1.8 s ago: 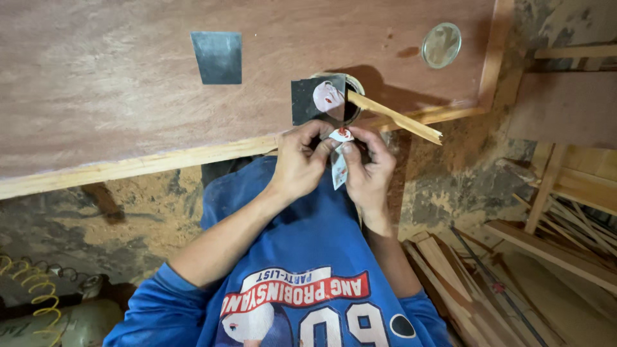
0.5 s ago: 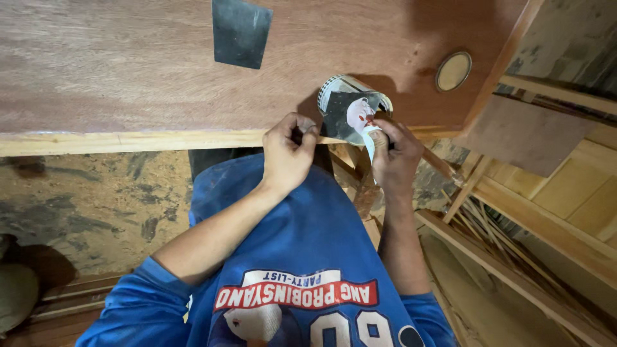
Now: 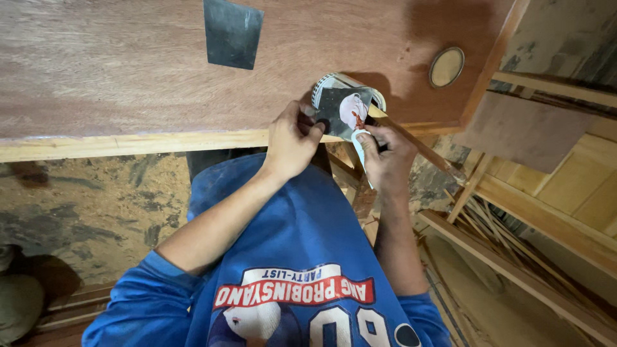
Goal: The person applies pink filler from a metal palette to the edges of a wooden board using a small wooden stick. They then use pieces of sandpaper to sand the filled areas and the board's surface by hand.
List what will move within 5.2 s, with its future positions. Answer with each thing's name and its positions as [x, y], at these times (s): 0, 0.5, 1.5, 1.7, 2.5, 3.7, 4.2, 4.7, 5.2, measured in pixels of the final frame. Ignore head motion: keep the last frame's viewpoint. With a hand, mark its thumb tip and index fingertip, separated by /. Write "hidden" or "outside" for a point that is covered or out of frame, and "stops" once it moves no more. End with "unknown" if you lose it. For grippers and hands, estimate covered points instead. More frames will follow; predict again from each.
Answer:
metal palette with pink filler: [343, 112] [339, 114] [279, 124] [269, 125] [135, 146] outside outside [174, 310] outside
flat metal scraper: [232, 34] [232, 34] [232, 34] [232, 34] [232, 34] [147, 151] [175, 137] [275, 290] outside
small white hardener tube: [362, 154] [366, 154] [362, 170] [362, 171] [369, 186] stops
left hand: [318, 124]/[310, 118] [315, 124]/[312, 124] [243, 150]/[254, 107] [234, 153]/[243, 108] [130, 182]/[110, 116] outside outside [154, 308]/[165, 274] outside
right hand: [360, 134]/[366, 127] [367, 145]/[380, 132] [368, 170]/[389, 162] [371, 178]/[390, 173] [340, 199]/[343, 189] [174, 172]/[143, 136] [195, 138]/[199, 128] [271, 279]/[281, 254] outside

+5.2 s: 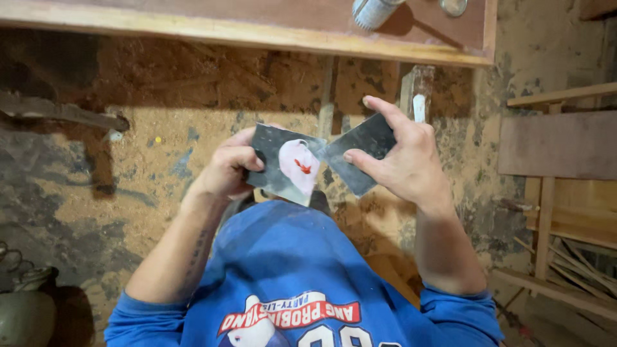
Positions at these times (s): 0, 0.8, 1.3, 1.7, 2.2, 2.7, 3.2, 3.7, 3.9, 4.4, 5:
metal palette with pink filler: [286, 163] [307, 270] [408, 286] [501, 302] [566, 265] outside outside outside outside outside outside
flat metal scraper: [361, 154] [367, 292] [485, 344] outside outside outside outside outside outside outside outside
left hand: [253, 166]/[289, 139] [292, 278]/[309, 257] [389, 292]/[410, 268] [479, 307]/[504, 285] [548, 269]/[570, 253] outside outside outside outside outside outside
right hand: [351, 155]/[367, 99] [354, 282]/[377, 239] [480, 335]/[492, 325] outside outside outside outside outside outside outside outside

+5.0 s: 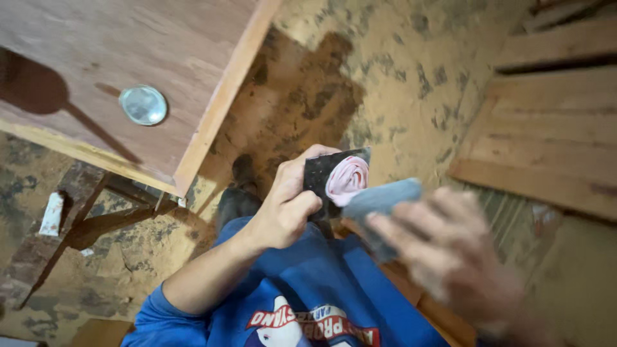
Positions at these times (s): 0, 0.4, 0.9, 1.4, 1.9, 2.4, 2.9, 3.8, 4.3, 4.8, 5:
metal palette with pink filler: [336, 180] [329, 120] [368, 44] [339, 33] [253, 68] [232, 89] [230, 54] [256, 44] [239, 52] [222, 39] [223, 43]
flat metal scraper: [382, 209] [382, 105] [423, 13] [396, 8] [319, 51] [292, 34] outside outside outside [290, 3] [296, 5]
left hand: [318, 201]/[350, 165] [320, 134]/[326, 99] [362, 76]/[356, 13] [337, 69]/[321, 11] [267, 109]/[238, 44] [237, 128]/[206, 63] [211, 101]/[187, 43] [226, 84]/[207, 26] [216, 88]/[196, 43] [223, 75]/[202, 50] [222, 80]/[194, 42]
right hand: [406, 237]/[376, 205] [403, 146]/[372, 119] [439, 39]/[407, 24] [412, 20]/[389, 12] [367, 50]/[313, 56] [344, 20]/[285, 42] [308, 34]/[293, 20] outside outside [303, 24]/[312, 6] [301, 38]/[313, 14]

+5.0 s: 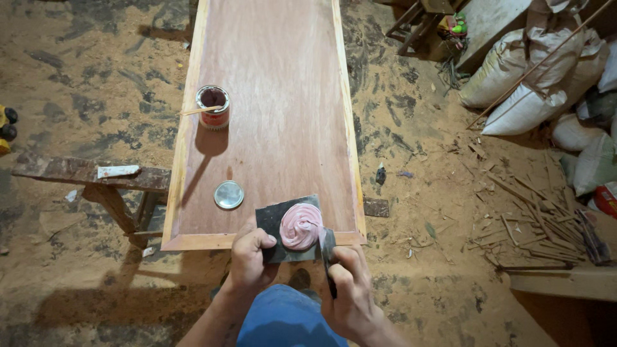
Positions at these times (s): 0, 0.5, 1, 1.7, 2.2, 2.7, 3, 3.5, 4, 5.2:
metal palette with pink filler: [289, 228] [277, 227] [301, 241] [302, 251] [308, 252] [312, 235] [316, 237] [316, 244] [311, 237] [304, 233]
flat metal scraper: [329, 256] [343, 263] [334, 243] [371, 236] [371, 243] [366, 258] [378, 239] [355, 241] [350, 247] [343, 234]
left hand: [269, 238]/[280, 214] [250, 237]/[264, 210] [275, 232]/[295, 216] [276, 244]/[296, 229] [290, 249]/[305, 235] [299, 236]/[307, 223] [303, 242]/[314, 227] [303, 247]/[311, 234] [304, 248]/[302, 242] [296, 240]/[300, 237]
right hand: [317, 270]/[329, 268] [340, 268]/[349, 260] [343, 228]/[332, 217] [368, 228]/[378, 197] [364, 234]/[370, 204] [359, 248]/[363, 217] [370, 243]/[378, 211] [368, 254]/[351, 243] [371, 265]/[344, 242] [362, 253]/[337, 236]

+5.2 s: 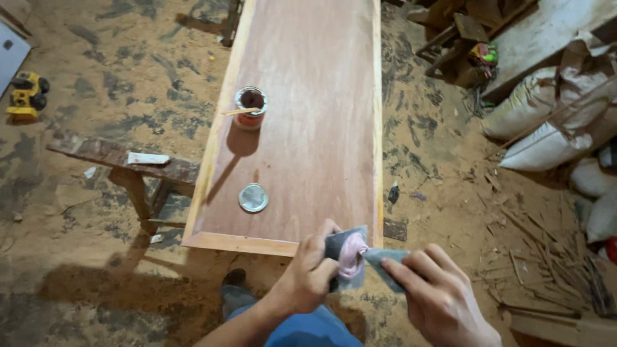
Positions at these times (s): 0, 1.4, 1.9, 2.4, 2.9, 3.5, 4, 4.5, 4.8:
metal palette with pink filler: [346, 258] [363, 249] [386, 253] [377, 265] [362, 265] [366, 250] [370, 260] [368, 263] [366, 271]
flat metal scraper: [389, 266] [427, 266] [439, 281] [410, 274] [413, 269] [402, 281] [399, 281] [402, 280] [406, 272]
left hand: [338, 264]/[341, 261] [352, 251]/[363, 234] [375, 256]/[383, 238] [366, 268]/[376, 251] [348, 270]/[357, 252] [351, 257]/[360, 241] [357, 260]/[365, 250] [355, 265]/[368, 249] [353, 271]/[359, 257]
right hand: [406, 289]/[383, 268] [426, 296]/[424, 273] [446, 311]/[440, 280] [429, 297]/[415, 272] [428, 307]/[402, 275] [421, 291]/[403, 268] [424, 296]/[404, 274] [426, 301]/[403, 278] [427, 296]/[405, 270]

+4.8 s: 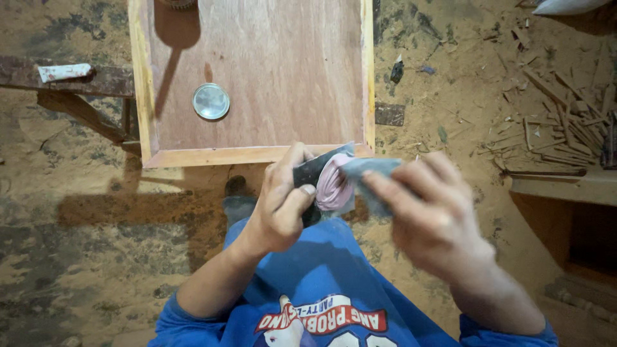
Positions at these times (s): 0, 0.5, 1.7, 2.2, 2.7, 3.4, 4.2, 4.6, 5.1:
metal palette with pink filler: [324, 184] [315, 185] [316, 158] [319, 146] [334, 155] [385, 196] [502, 189] [541, 107] [571, 23]
flat metal scraper: [372, 181] [377, 193] [357, 179] [366, 183] [374, 187] [454, 238] [545, 216] [577, 137] outside
left hand: [305, 188]/[315, 168] [295, 192]/[303, 175] [296, 168]/[308, 148] [295, 150]/[308, 135] [308, 158]/[319, 149] [365, 175]/[387, 169] [490, 169]/[501, 165] [528, 91]/[540, 88] [557, 14]/[565, 6]
right hand: [399, 206]/[369, 181] [398, 220]/[363, 196] [388, 199]/[359, 172] [376, 204]/[365, 168] [399, 215]/[379, 182] [442, 257]/[452, 238] [556, 207]/[545, 196] [580, 129]/[570, 122] outside

